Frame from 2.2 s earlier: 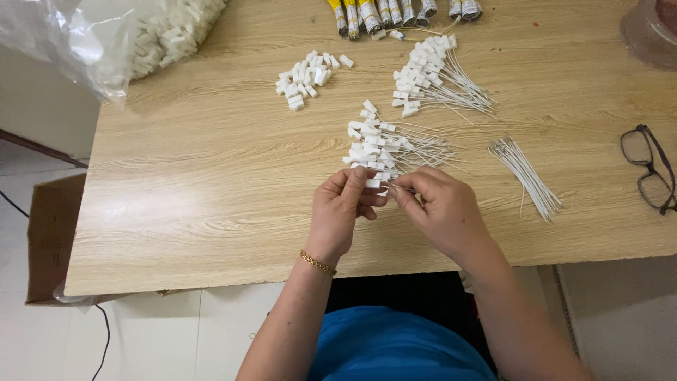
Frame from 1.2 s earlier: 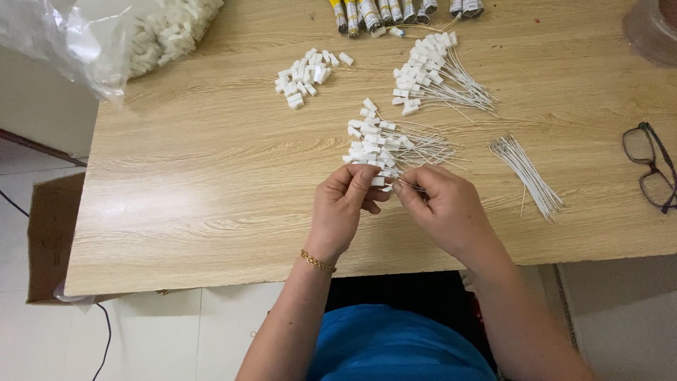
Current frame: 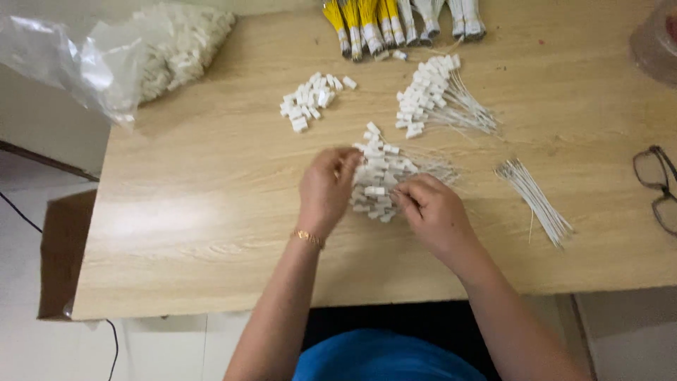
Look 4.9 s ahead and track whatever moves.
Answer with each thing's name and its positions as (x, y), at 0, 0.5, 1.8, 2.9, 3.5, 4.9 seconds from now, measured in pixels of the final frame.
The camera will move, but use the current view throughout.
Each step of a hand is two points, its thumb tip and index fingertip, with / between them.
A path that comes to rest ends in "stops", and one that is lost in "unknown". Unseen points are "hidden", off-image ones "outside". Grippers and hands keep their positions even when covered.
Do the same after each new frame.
small white connector: (374, 190) (410, 161) hidden hidden hidden hidden
small white connector: (349, 83) (351, 89) (368, 214) (370, 215) (377, 215) hidden
thin white wire: (402, 194) (435, 166) hidden hidden hidden hidden
left hand: (356, 154)/(355, 153) (347, 94)/(350, 86) (352, 205)/(368, 203) (354, 203)/(370, 204) (362, 205)/(373, 207) (395, 216)/(395, 201)
right hand: (401, 191)/(396, 192) (435, 171)/(433, 163) (392, 221)/(394, 215) (386, 222)/(381, 222) (390, 218)/(393, 219) (516, 197)/(521, 202)

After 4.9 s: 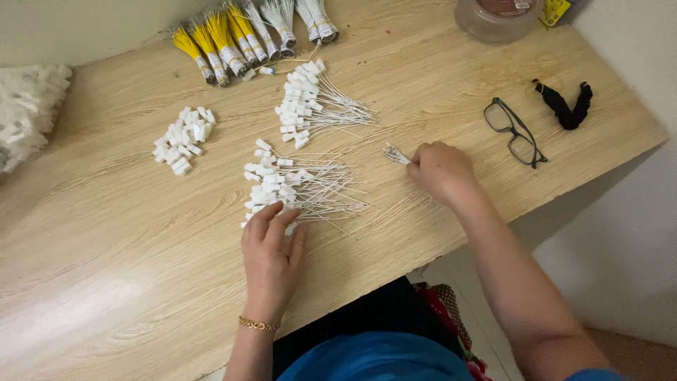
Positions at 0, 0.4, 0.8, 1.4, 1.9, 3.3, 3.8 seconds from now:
bundle of white wires: (423, 171) (430, 164) (436, 149) (306, 228) (325, 220) (322, 237) (308, 223)
pile of small white connectors: (184, 139) (184, 139) (184, 139) (184, 139) (179, 135) (154, 245) (154, 245)
left hand: (303, 227)/(298, 213) (301, 238)/(297, 218) (297, 237)/(288, 218) (245, 215)/(241, 196) (220, 120)/(205, 103) (166, 142)/(152, 145) (201, 178)/(202, 174)
right hand: (408, 172)/(415, 174) (417, 159)/(419, 165) (429, 138)/(419, 140) (320, 223)/(302, 220) (324, 213)/(322, 217) (328, 217)/(324, 220) (310, 196)/(315, 209)

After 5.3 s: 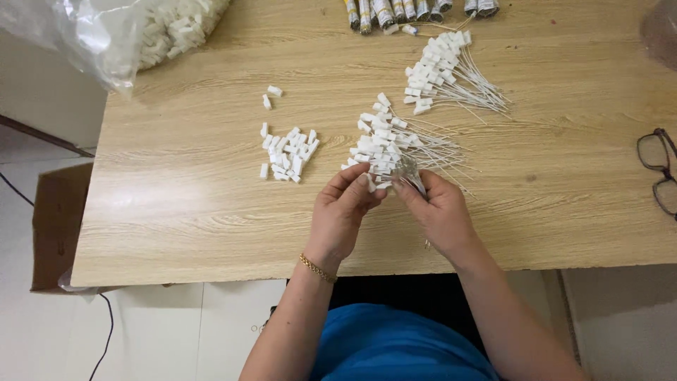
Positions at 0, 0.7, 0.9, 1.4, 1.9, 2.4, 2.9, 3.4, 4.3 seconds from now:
bundle of white wires: (420, 194) (420, 193) (420, 192) (416, 192) (413, 190) (497, 156) (486, 161) (464, 173) (434, 187)
small white connector: (369, 183) (373, 179) (378, 181) (382, 181) (381, 180) (385, 143) hidden hidden hidden
small white connector: (275, 91) (275, 91) (275, 91) (275, 91) (275, 91) (275, 91) hidden hidden (389, 177)
left hand: (366, 180)/(368, 168) (364, 176)/(367, 165) (368, 177)/(370, 166) (372, 178)/(372, 171) (380, 179)/(379, 174) (387, 147)/(383, 139) (282, 93)/(286, 83) (278, 93)/(283, 95) (396, 177)/(400, 169)
right hand: (393, 178)/(401, 191) (395, 190)/(402, 188) (397, 186)/(404, 183) (399, 187)/(403, 184) (397, 193)/(403, 184) (484, 135)/(481, 146) (477, 144)/(472, 140) (450, 161)/(452, 161) (410, 181)/(410, 185)

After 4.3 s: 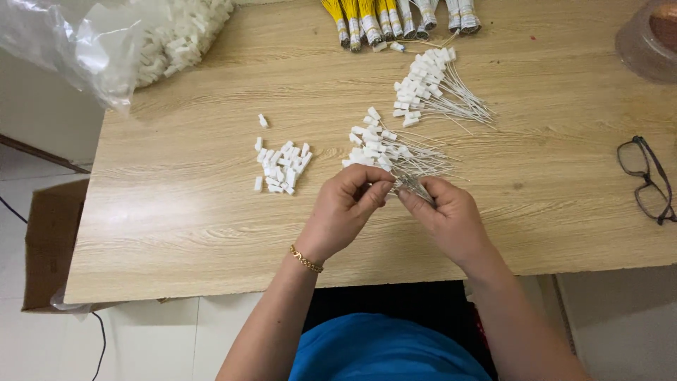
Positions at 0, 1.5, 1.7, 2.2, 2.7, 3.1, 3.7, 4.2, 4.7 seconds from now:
bundle of white wires: (423, 195) (418, 202) (417, 202) (413, 200) (411, 197) (420, 189) (418, 194) (443, 178) (470, 173)
small white connector: (379, 185) (371, 185) (374, 189) (381, 192) (383, 188) (388, 181) (390, 189) (374, 158) hidden
left hand: (386, 185)/(390, 177) (358, 173)/(367, 175) (363, 175)/(370, 180) (371, 177)/(374, 184) (377, 174)/(378, 182) (381, 167)/(383, 173) (383, 173)/(384, 181) (373, 152)/(370, 156) (303, 105)/(297, 94)
right hand: (400, 189)/(400, 193) (394, 202)/(399, 203) (390, 201)/(396, 202) (399, 197)/(400, 202) (398, 194)/(398, 195) (401, 187)/(401, 187) (403, 189)/(405, 190) (432, 167)/(427, 179) (455, 166)/(462, 177)

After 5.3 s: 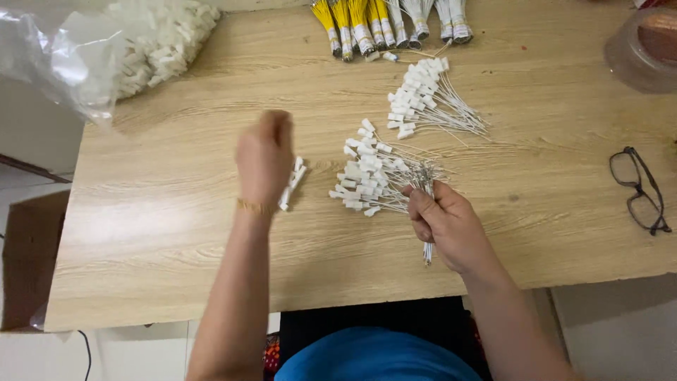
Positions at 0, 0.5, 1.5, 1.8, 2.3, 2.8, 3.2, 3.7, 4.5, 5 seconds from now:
bundle of white wires: (426, 210) (415, 217) (429, 215) (426, 216) (418, 218) (419, 218) (417, 219) (487, 180) (430, 201) (428, 212)
small white connector: hidden (383, 211) (377, 208) (380, 215) (383, 214) (391, 218) (392, 219) (394, 169) hidden hidden
left hand: (286, 124)/(285, 119) (384, 205)/(385, 205) (380, 215)/(379, 196) (384, 218)/(386, 202) (383, 217)/(389, 204) (390, 220)/(395, 208) (389, 221)/(393, 212) (384, 174)/(388, 172) (249, 156)/(245, 155) (376, 204)/(378, 191)
right hand: (415, 189)/(413, 201) (399, 212)/(407, 234) (408, 210)/(410, 220) (402, 216)/(409, 217) (403, 219)/(404, 217) (406, 223)/(405, 218) (405, 220)/(403, 223) (468, 166)/(468, 168) (420, 207)/(415, 211) (408, 215)/(410, 218)

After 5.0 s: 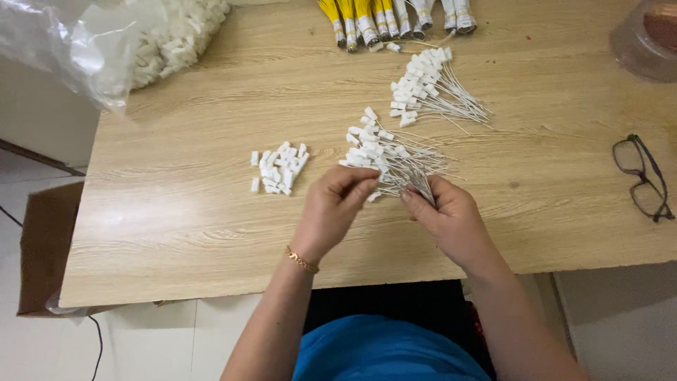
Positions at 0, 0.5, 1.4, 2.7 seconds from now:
left hand: (375, 185)/(377, 172) (387, 191)/(390, 188) (380, 196)/(381, 181) (394, 190)/(394, 179)

